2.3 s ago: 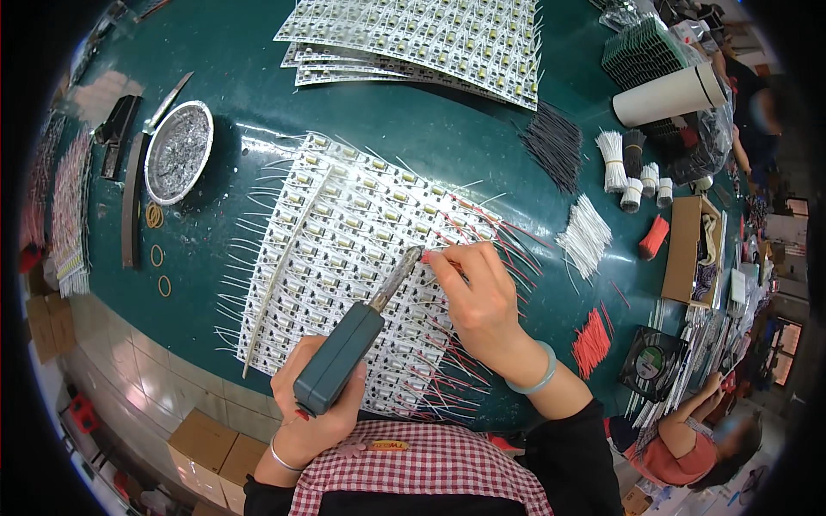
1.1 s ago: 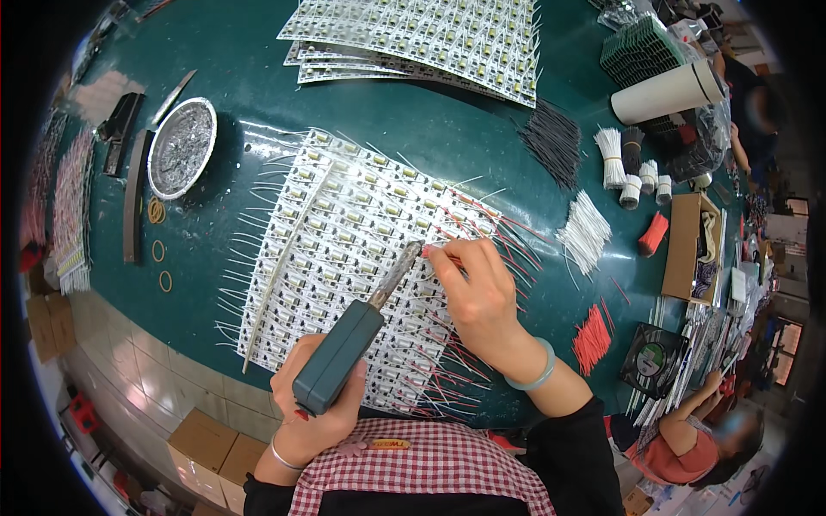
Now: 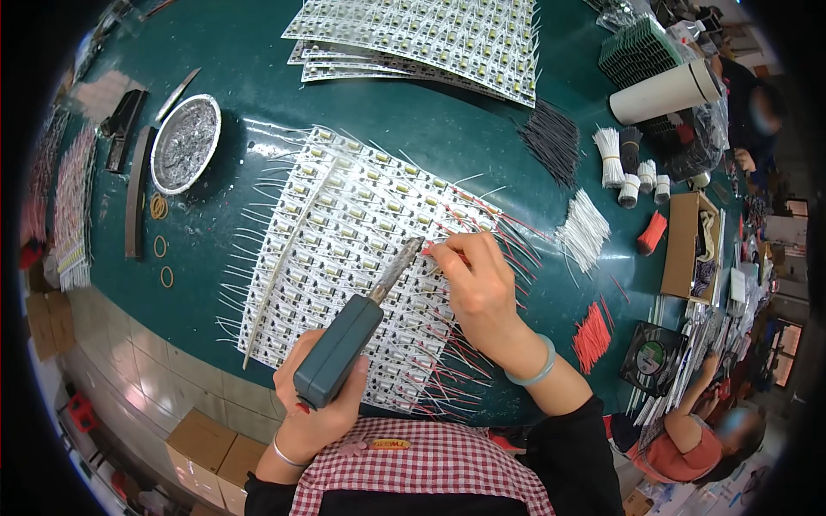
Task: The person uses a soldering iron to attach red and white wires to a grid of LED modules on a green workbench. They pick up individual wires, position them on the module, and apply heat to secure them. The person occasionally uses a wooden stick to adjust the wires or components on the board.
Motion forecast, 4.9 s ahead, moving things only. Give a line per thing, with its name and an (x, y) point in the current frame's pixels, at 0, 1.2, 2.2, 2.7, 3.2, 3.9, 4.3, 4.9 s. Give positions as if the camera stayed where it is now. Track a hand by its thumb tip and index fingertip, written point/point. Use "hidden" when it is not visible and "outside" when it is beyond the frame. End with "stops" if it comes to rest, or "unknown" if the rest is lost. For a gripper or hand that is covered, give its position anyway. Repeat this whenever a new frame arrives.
green soldering iron: (356, 325) (362, 321) (197, 301) (352, 319) (356, 319) (333, 327) (348, 341) (355, 341)
small bunch of red wires: (449, 250) (436, 249) (435, 252) (433, 252) (435, 253) (438, 254) (426, 271) (428, 271)
left hand: (358, 363)/(351, 345) (361, 355)/(353, 346) (237, 338)/(206, 313) (359, 357)/(348, 338) (359, 355)/(350, 341) (345, 365)/(333, 343) (350, 378)/(342, 363) (354, 371)/(343, 361)
right hand: (447, 270)/(439, 249) (448, 265)/(443, 241) (446, 262)/(442, 245) (445, 264)/(443, 246) (447, 266)/(442, 246) (452, 269)/(448, 248) (443, 286)/(437, 264) (440, 283)/(436, 264)

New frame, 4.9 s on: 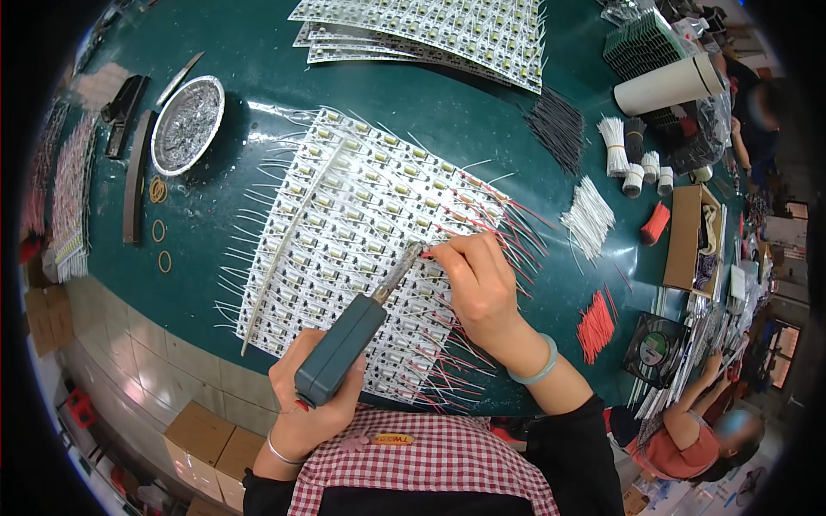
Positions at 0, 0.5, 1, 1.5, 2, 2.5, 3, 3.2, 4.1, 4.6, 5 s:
green soldering iron: (357, 325) (347, 327) (339, 335) (348, 343) (351, 342) (341, 345) (351, 339) (351, 340) (164, 299) (318, 357) (335, 357)
small bunch of red wires: (434, 254) (433, 253) (436, 269) (438, 271) (440, 272) (447, 273) (453, 276) (453, 276) (447, 276) (422, 289) (423, 288)
left hand: (357, 356)/(346, 346) (351, 365)/(341, 348) (347, 373)/(337, 354) (349, 376)/(340, 361) (351, 373)/(342, 366) (345, 383)/(338, 366) (353, 373)/(344, 360) (353, 370)/(341, 360) (204, 337)/(173, 308) (333, 393)/(318, 376) (341, 394)/(331, 377)
right hand: (445, 267)/(441, 247) (446, 268)/(442, 248) (441, 290)/(435, 268) (439, 288)/(430, 267) (439, 287)/(431, 266) (438, 286)/(430, 268) (442, 288)/(432, 266) (442, 288)/(430, 265) (448, 296)/(437, 270) (435, 310)/(424, 286) (432, 304)/(423, 285)

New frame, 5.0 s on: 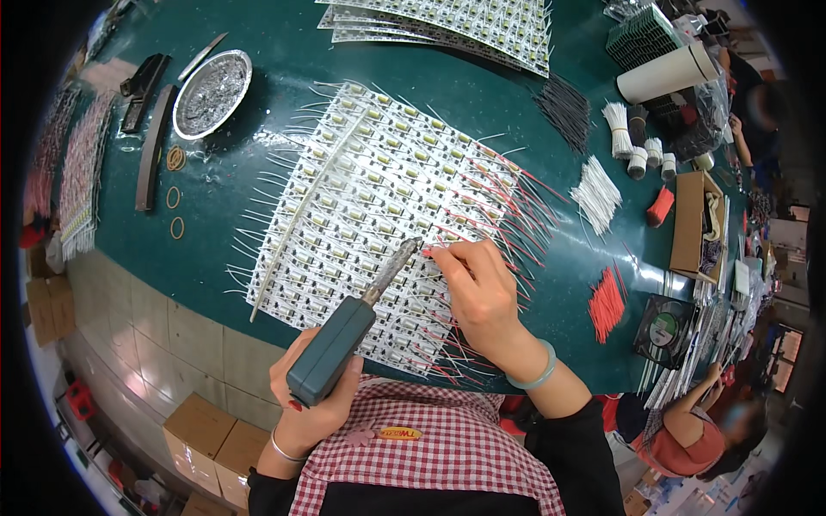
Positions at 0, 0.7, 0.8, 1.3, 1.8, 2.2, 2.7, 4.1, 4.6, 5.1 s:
green soldering iron: (348, 324) (360, 326) (358, 326) (351, 326) (359, 324) (349, 325) (338, 332) (328, 332) (325, 332) (315, 334)
small bunch of red wires: (439, 254) (446, 256) (447, 258) (451, 260) (452, 259) (449, 258) (439, 268) (450, 245) (451, 237) (434, 228)
left hand: (352, 363)/(343, 344) (359, 358)/(349, 349) (356, 357)/(348, 348) (354, 362)/(348, 347) (358, 354)/(349, 345) (351, 363)/(344, 350) (344, 370)/(336, 352) (334, 370)/(323, 349) (333, 370)/(320, 351) (325, 371)/(313, 354)
right hand: (447, 272)/(439, 250) (444, 273)/(439, 248) (445, 272)/(439, 248) (447, 271)/(438, 249) (447, 270)/(437, 249) (447, 269)/(438, 248) (449, 287)/(445, 264) (449, 253)/(459, 245) (449, 246)/(459, 244) (443, 236)/(450, 229)

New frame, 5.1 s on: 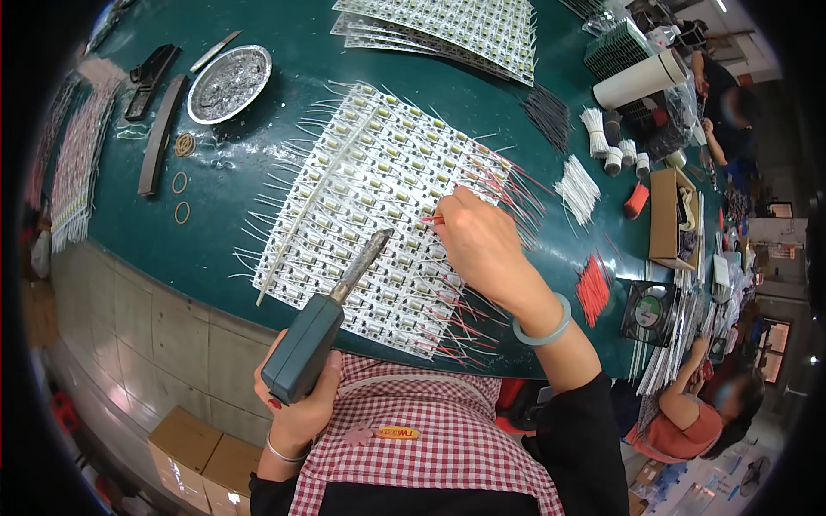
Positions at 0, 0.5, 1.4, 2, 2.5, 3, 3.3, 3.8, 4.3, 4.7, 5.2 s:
green soldering iron: (321, 319) (322, 318) (323, 322) (320, 310) (337, 323) (355, 324) (360, 320) (347, 326) (342, 334) (348, 339) (350, 340)
small bunch of red wires: (434, 219) (513, 212) (504, 229) (498, 239) (429, 262) (428, 263) (429, 262) (429, 262) (426, 272) stops
left hand: (332, 356)/(319, 339) (333, 355)/(319, 336) (338, 360)/(322, 343) (333, 359)/(318, 327) (348, 361)/(336, 343) (359, 358)/(349, 344) (361, 353)/(350, 342) (350, 364)/(343, 348) (346, 370)/(340, 351) stops
right hand: (442, 226)/(448, 220) (527, 220)/(517, 222) (538, 250)/(542, 247) (524, 255)/(512, 239) (443, 278)/(435, 254) (441, 275)/(435, 255) (441, 275)/(435, 254) (441, 274)/(436, 254) (437, 285)/(433, 264) (436, 286)/(426, 268) (432, 289)/(427, 268)

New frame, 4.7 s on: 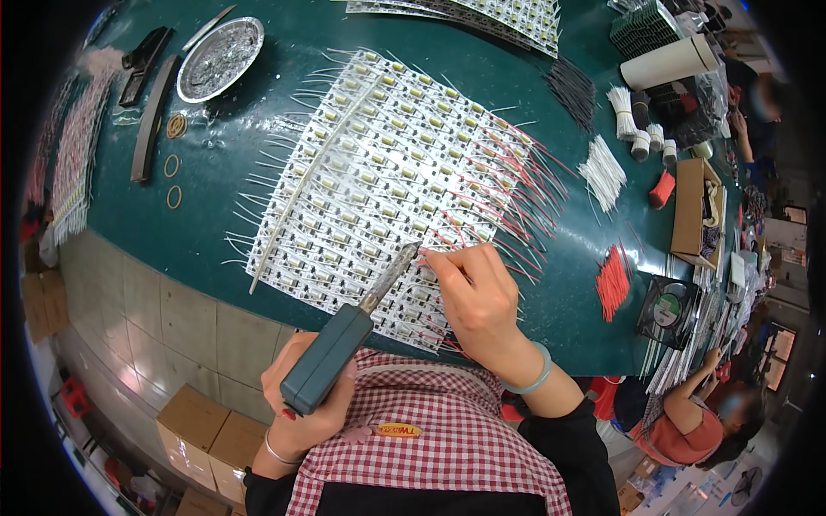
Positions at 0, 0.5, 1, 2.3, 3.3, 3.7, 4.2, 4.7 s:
green soldering iron: (346, 330) (349, 331) (338, 333) (344, 345) (330, 354) (325, 357) (320, 356) (330, 360)
small bunch of red wires: (429, 261) (429, 261) (428, 262) (421, 278) (413, 296) (406, 296) (412, 308) (417, 300)
left hand: (347, 362)/(341, 346) (348, 362)/(340, 349) (339, 371)/(332, 356) (343, 378)/(333, 362) (333, 387)/(323, 371) stops
right hand: (445, 274)/(434, 254) (441, 276)/(435, 254) (440, 276)/(437, 255) (433, 291)/(426, 272) (432, 307)/(425, 288) (423, 309)/(411, 287) (432, 317)/(418, 297) (432, 303)/(419, 294)

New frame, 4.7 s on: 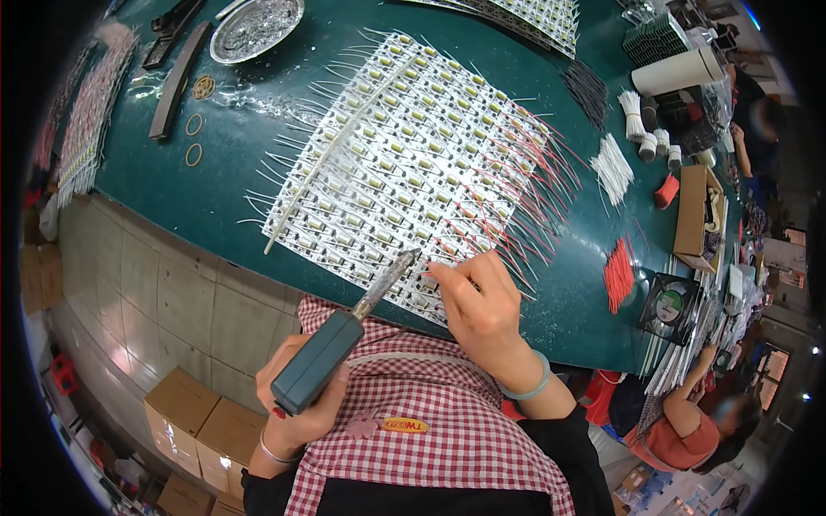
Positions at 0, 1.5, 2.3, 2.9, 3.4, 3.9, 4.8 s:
green soldering iron: (339, 333) (333, 335) (339, 345) (340, 345) (332, 348) (330, 357) (316, 358)
small bunch of red wires: (434, 275) (434, 270) (421, 277) (420, 278) (422, 279) (413, 293) (412, 296)
left hand: (339, 367)/(332, 348) (336, 374)/(329, 356) (338, 379)/(330, 362) (341, 378)/(330, 365) (334, 384)/(326, 370) (333, 389)/(324, 374) (326, 393)/(316, 376)
right hand: (447, 280)/(437, 268) (451, 284)/(441, 267) (433, 291)/(425, 277) (431, 292)/(425, 276) (433, 292)/(429, 278) (423, 306)/(416, 292) (420, 305)/(415, 294)

